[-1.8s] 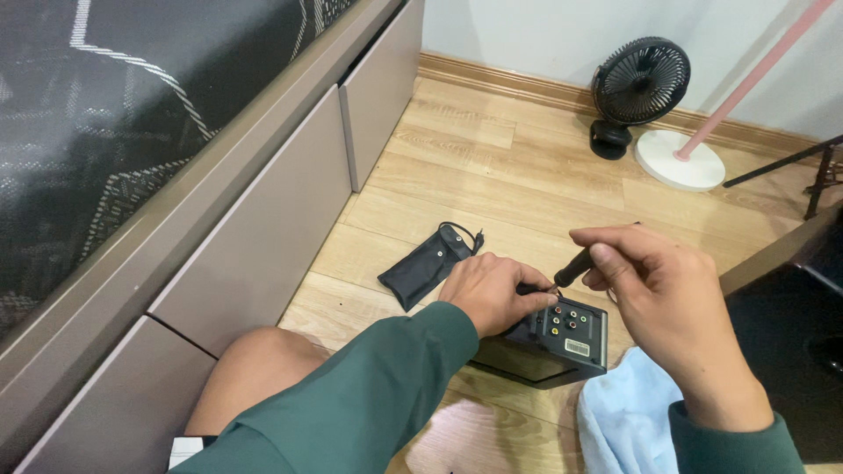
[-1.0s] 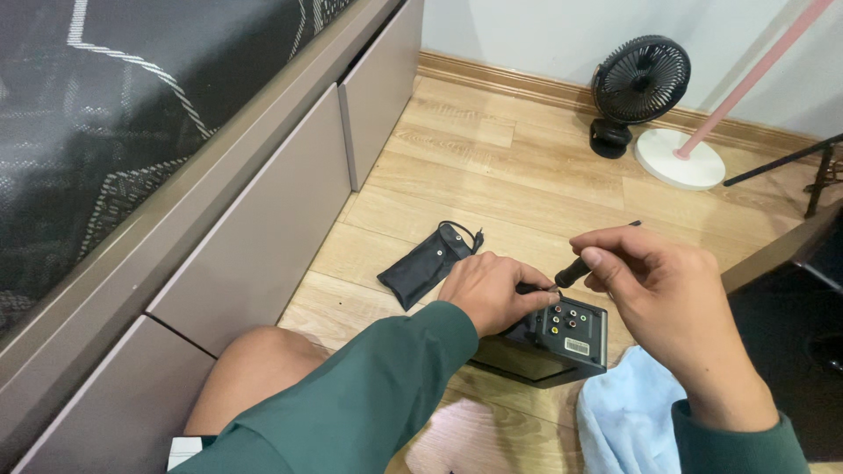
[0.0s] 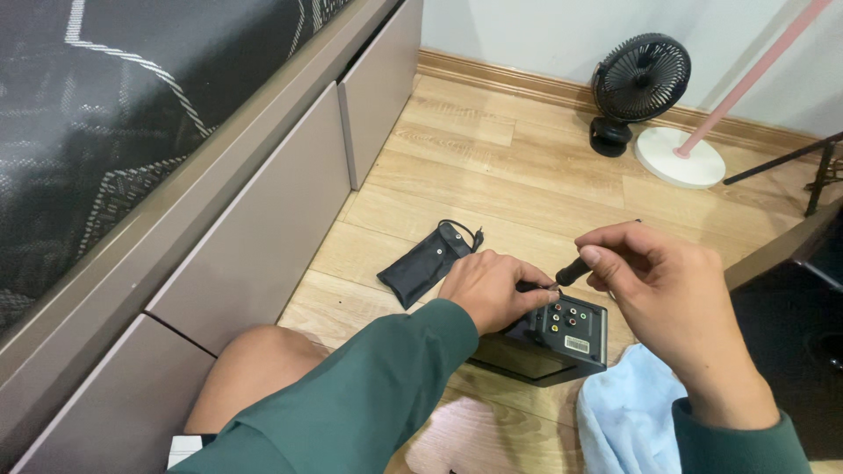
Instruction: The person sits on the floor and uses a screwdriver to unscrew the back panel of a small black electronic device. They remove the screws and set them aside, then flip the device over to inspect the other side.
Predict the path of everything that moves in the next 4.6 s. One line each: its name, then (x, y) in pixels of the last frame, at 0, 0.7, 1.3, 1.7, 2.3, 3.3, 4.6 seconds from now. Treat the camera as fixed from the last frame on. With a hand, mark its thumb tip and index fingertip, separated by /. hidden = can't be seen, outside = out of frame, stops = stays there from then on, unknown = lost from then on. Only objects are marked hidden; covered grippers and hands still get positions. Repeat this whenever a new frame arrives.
left hand: (556, 296)/(550, 284) (531, 273)/(548, 287) stops
right hand: (587, 255)/(581, 248) (601, 246)/(583, 236) (589, 249)/(587, 241) (608, 246)/(584, 234) (607, 243)/(586, 235) (597, 246)/(583, 242) (604, 249)/(584, 244)

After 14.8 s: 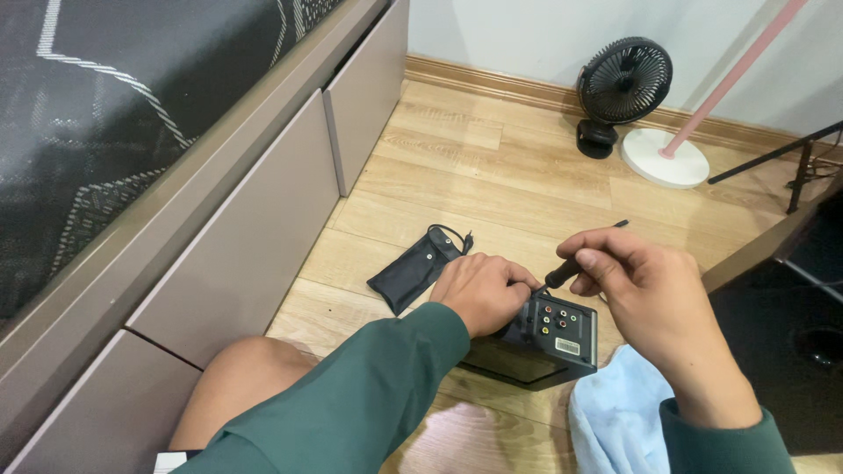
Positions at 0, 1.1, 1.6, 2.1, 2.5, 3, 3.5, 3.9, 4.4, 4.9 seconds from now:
black-handled screwdriver: (566, 271) (554, 467) (565, 438) (577, 407) (587, 380) (612, 345) (639, 308) hidden hidden hidden
small black electronic device: (522, 338) (524, 337) (521, 336) (520, 331) (506, 337) (497, 339) (513, 335) (501, 344) (493, 351) (493, 355)
left hand: (523, 287)/(538, 290) (532, 292)/(539, 292) (528, 280)/(528, 293) (487, 230)/(527, 266) (452, 229)/(500, 255) (466, 357)/(450, 276) (477, 371)/(447, 294) (475, 377)/(449, 301) (472, 386)/(450, 313) (472, 386)/(449, 313)
right hand: (587, 255)/(563, 253) (458, 461)/(460, 446) unknown

